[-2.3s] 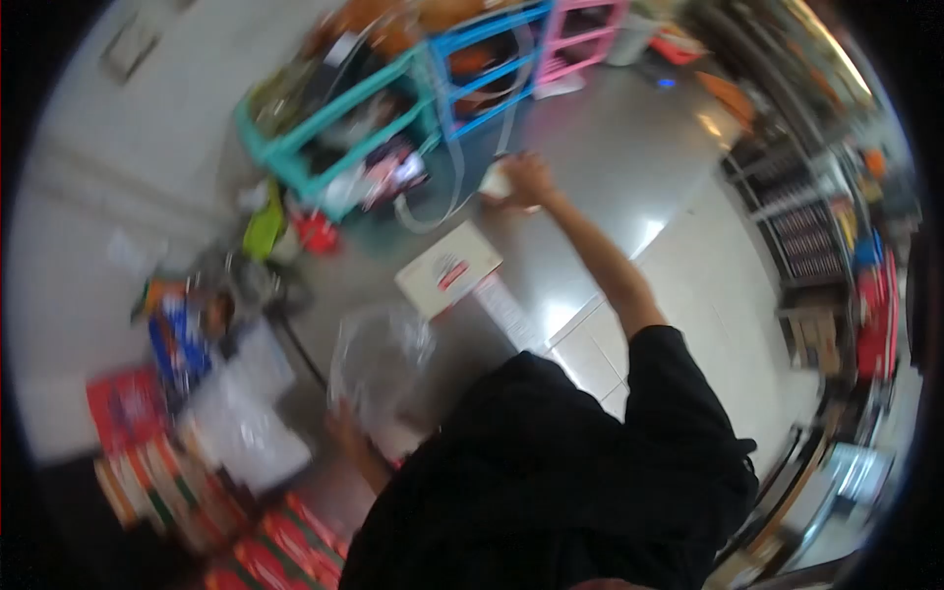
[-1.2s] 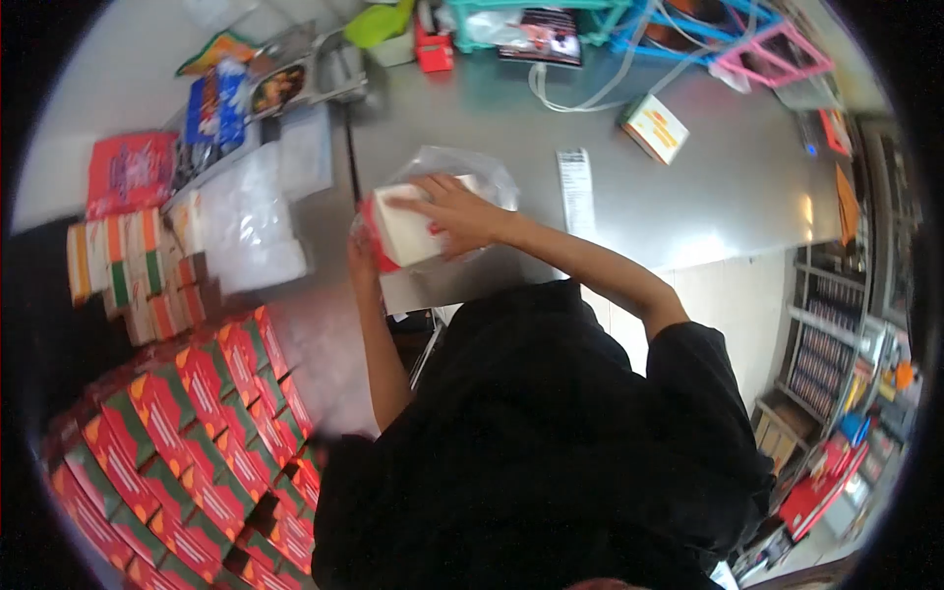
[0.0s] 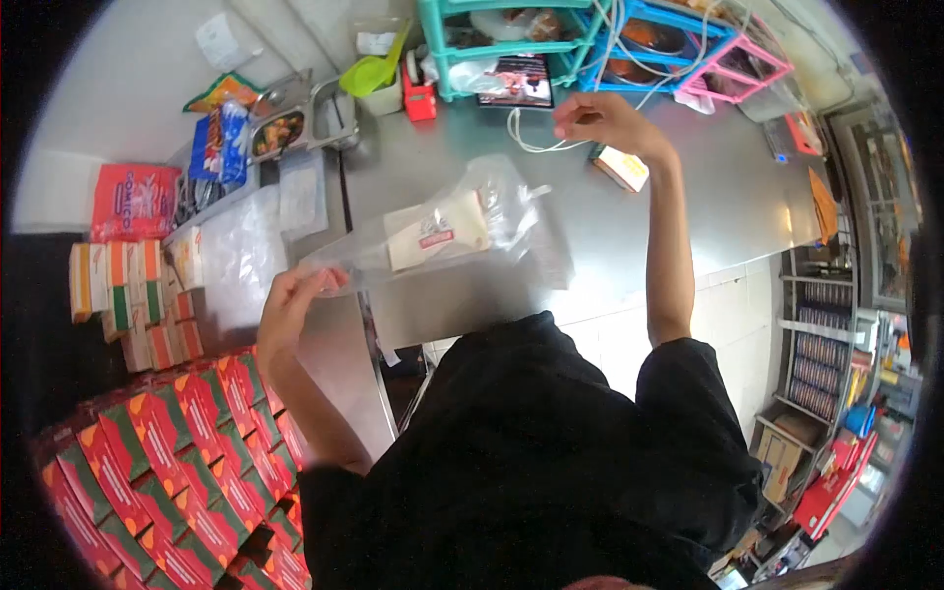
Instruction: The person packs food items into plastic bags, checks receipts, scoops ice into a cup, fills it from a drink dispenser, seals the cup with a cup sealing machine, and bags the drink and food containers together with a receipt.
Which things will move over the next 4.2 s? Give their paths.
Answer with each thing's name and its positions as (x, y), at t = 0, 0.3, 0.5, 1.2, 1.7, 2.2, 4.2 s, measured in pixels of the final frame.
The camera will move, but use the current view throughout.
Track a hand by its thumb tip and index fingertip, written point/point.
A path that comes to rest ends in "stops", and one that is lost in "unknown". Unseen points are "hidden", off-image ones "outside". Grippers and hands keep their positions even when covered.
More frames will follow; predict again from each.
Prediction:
small white box with yellow lettering: (622, 165) (612, 159) (556, 107) (441, 208) stops
clear plastic carrier bag: (443, 224) (421, 238) (412, 238) (401, 232) (437, 211) stops
left hand: (320, 268)/(333, 275) (300, 247)/(331, 250) (313, 233)/(347, 242) (303, 231)/(338, 227) (322, 150)/(332, 157) (454, 90)/(452, 95) (491, 86)/(445, 54)
right hand: (564, 141)/(558, 120) (604, 170)/(612, 121) (570, 145)/(556, 70) (434, 255)/(409, 230) (454, 78)/(456, 79) (461, 81)/(466, 82) (728, 205)/(722, 197)

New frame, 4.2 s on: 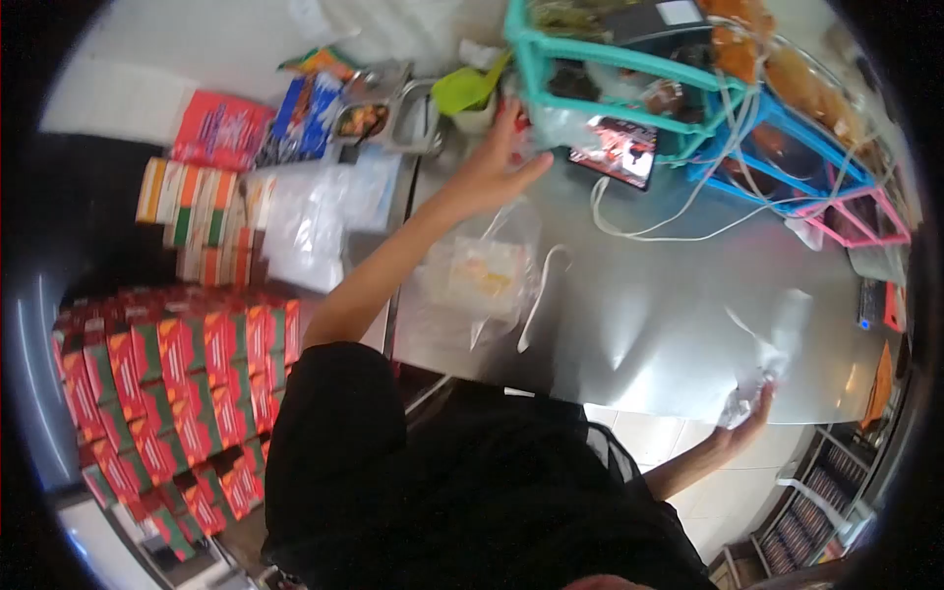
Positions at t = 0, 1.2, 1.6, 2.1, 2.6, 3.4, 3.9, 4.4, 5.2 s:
cream and red food box: (469, 277) (469, 277) (469, 277) (469, 277) (469, 277) (469, 277) (469, 277) (458, 300) (429, 336)
small white box with yellow lettering: (485, 271) (485, 271) (485, 271) (485, 271) (485, 271) (485, 271) (485, 271) (457, 283) (426, 303)
clear plastic carrier bag: (475, 280) (433, 279) (435, 278) (435, 278) (363, 306) (426, 304) (400, 322) (459, 304) (436, 280)
dark plastic spoon: hidden hidden hidden hidden hidden (420, 274) (390, 296) (412, 285) (445, 268)
left hand: (553, 175)/(519, 114) (301, 146)/(304, 145) (249, 156)/(251, 158) (367, 289)/(350, 267) (293, 262)/(305, 272) (301, 294)/(313, 286) (304, 318)/(316, 285) (438, 320)/(439, 287) (436, 272)/(442, 254)
right hand: (766, 392)/(768, 378) (380, 299)/(381, 281) (302, 214)/(316, 190) (428, 249)/(457, 243) (357, 357)/(351, 337) (439, 297)/(457, 278) (477, 378)/(455, 341) (437, 303)/(437, 274) (437, 385)/(446, 362)

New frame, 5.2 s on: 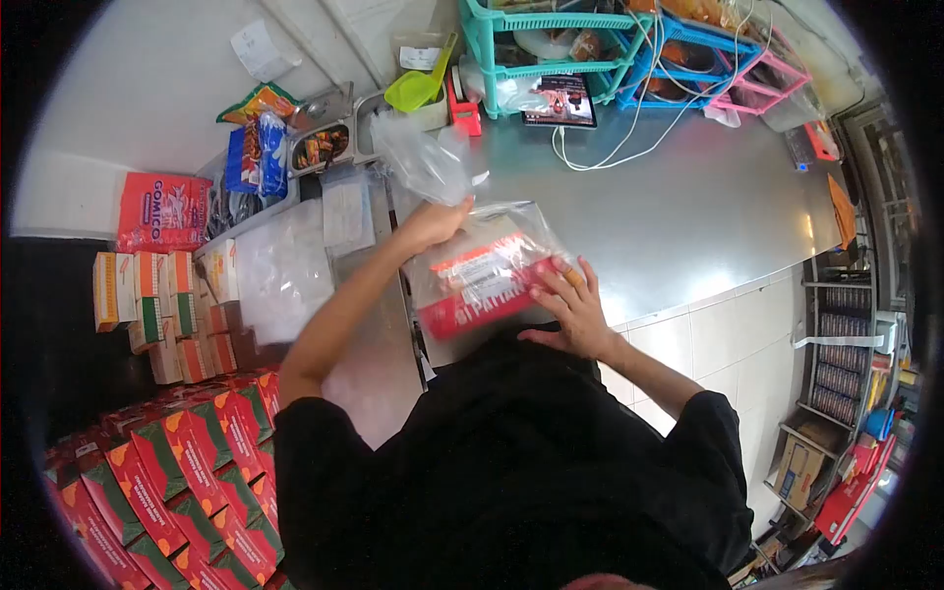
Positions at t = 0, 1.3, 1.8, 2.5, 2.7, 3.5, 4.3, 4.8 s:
cream and red food box: (490, 295) (481, 270) (447, 232) (448, 236) (450, 234) (464, 233) stops
small white box with yellow lettering: (481, 258) (469, 246) (448, 221) (449, 222) (451, 221) stops
dark plastic spoon: (499, 206) hidden (428, 217) (433, 215) (431, 215) (434, 205) stops
left hand: (479, 226)/(471, 215) (470, 251)/(471, 236) (459, 238)/(461, 255) (464, 239)/(456, 250) (459, 238)/(453, 252) (449, 228)/(448, 228) (446, 217)/(446, 216) (460, 217)/(458, 214)
right hand: (530, 325)/(538, 287) (478, 236)/(488, 230) (378, 128)/(382, 126) (372, 127)/(380, 129) (367, 112)/(369, 113) (470, 238)/(475, 235) (459, 220)/(455, 211) (470, 206)/(468, 205)

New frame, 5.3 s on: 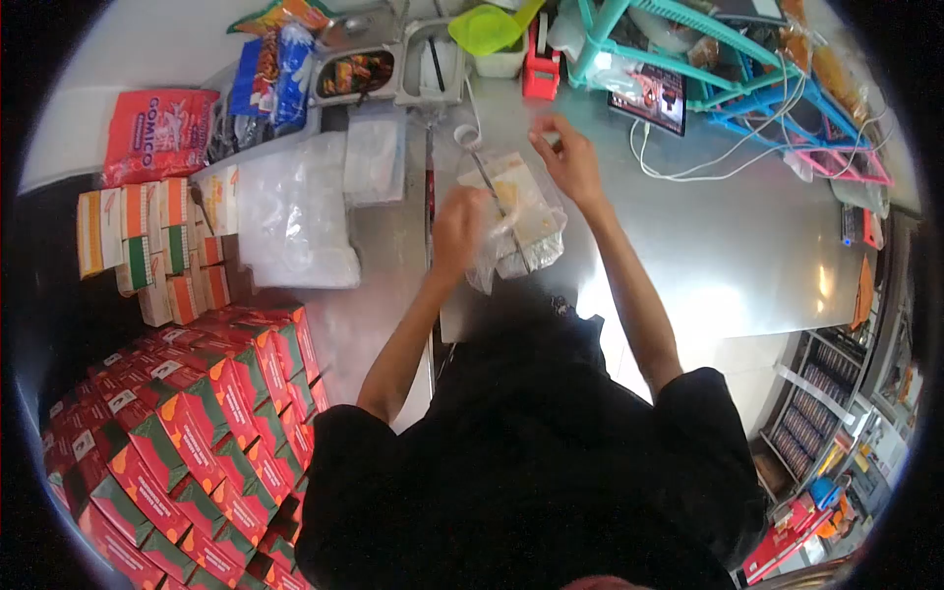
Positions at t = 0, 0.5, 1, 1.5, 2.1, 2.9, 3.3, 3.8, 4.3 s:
narrow curled paper strip: (469, 130) (505, 106) (657, 211) (665, 298) hidden hidden hidden hidden hidden
crumpled clear plastic wrapper: (440, 130) (444, 128) (426, 145) (476, 479) outside (477, 542) (481, 538) (470, 562) (470, 562)
left hand: (480, 204)/(478, 192) (434, 148)/(429, 139) (410, 126)/(407, 119) (431, 323)/(413, 306) (501, 567)/(496, 555) (516, 585)/(518, 578) outside outside outside
right hand: (526, 146)/(527, 126) (526, 113)/(536, 101) (663, 195)/(659, 199) (663, 286)/(650, 304) (465, 583)/(461, 579) (500, 545)/(498, 542) (487, 550)/(487, 547) (454, 567)/(454, 564) outside/(407, 588)

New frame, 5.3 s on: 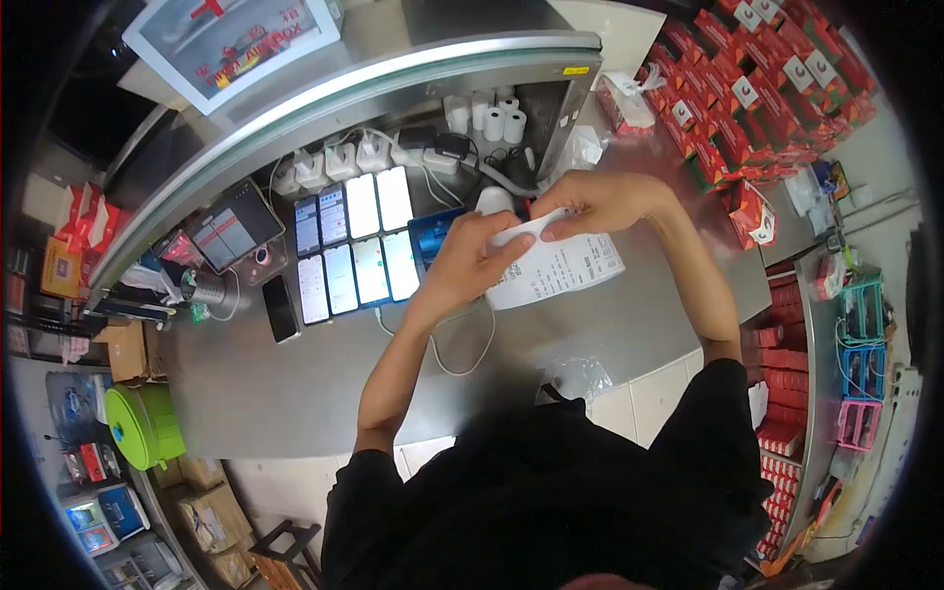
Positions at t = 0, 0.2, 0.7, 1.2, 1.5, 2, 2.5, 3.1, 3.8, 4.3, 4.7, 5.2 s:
printed paper receipt: (558, 265) (544, 258) (515, 266) (505, 99) (498, 84) (512, 83) stops
long printed paper receipt: hidden hidden hidden (422, 259) (402, 269) (455, 269) (491, 232) (464, 161) (442, 98) stops
narrow printed label strip: (501, 223) (501, 223) (501, 223) (501, 223) (501, 223) (501, 223) hidden hidden (577, 302) (586, 306) (598, 276) (581, 305)
left hand: (513, 231)/(510, 228) (524, 232)/(518, 246) (498, 229)/(496, 241) (408, 198)/(417, 222) (387, 202)/(399, 222) (433, 250)/(442, 249) (407, 193)/(402, 190) (447, 68)/(443, 66) (458, 205)/(453, 196) (566, 270)/(568, 258) (577, 266)/(580, 255) (575, 319)/(574, 292)
right hand: (552, 240)/(542, 231) (564, 232)/(560, 221) (514, 239)/(516, 229) (533, 55)/(544, 52) (501, 52)/(527, 52) (463, 257)/(471, 257) (574, 280)/(570, 277) (495, 250)/(492, 242) (566, 291)/(563, 285) (596, 291)/(600, 290) (607, 281)/(608, 275) (593, 338)/(594, 336)

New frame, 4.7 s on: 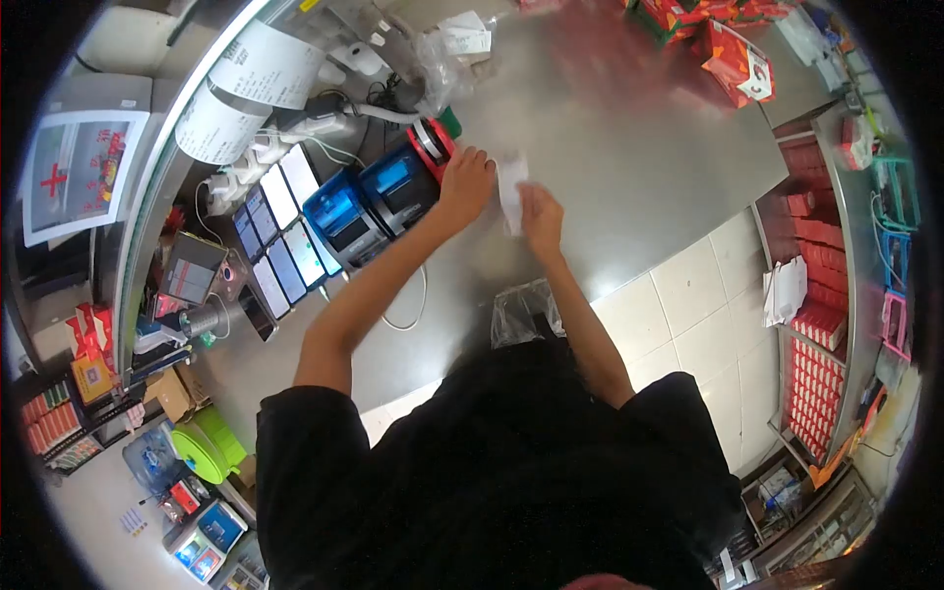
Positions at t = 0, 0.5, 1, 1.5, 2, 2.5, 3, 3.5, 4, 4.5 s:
narrow printed label strip: (512, 192) (508, 226) (498, 233) (489, 240) (469, 242) hidden hidden hidden hidden hidden
red tape dispenser: (434, 146) (434, 146) (436, 159) (438, 158) (437, 183) hidden hidden hidden hidden hidden
left hand: (481, 186)/(486, 171) (506, 245)/(496, 214) (494, 242)/(488, 221) (491, 242)/(474, 220) (450, 288)/(431, 272) outside outside (377, 531)/(382, 528) (333, 546)/(336, 542) (337, 561)/(338, 556)
right hand: (525, 194)/(525, 187) (534, 262)/(537, 259) (449, 213)/(465, 169) (450, 196)/(463, 166) (462, 222)/(477, 193) (329, 477)/(322, 471) (275, 517)/(275, 513) (284, 572)/(284, 570) outside (269, 580)/(268, 579)

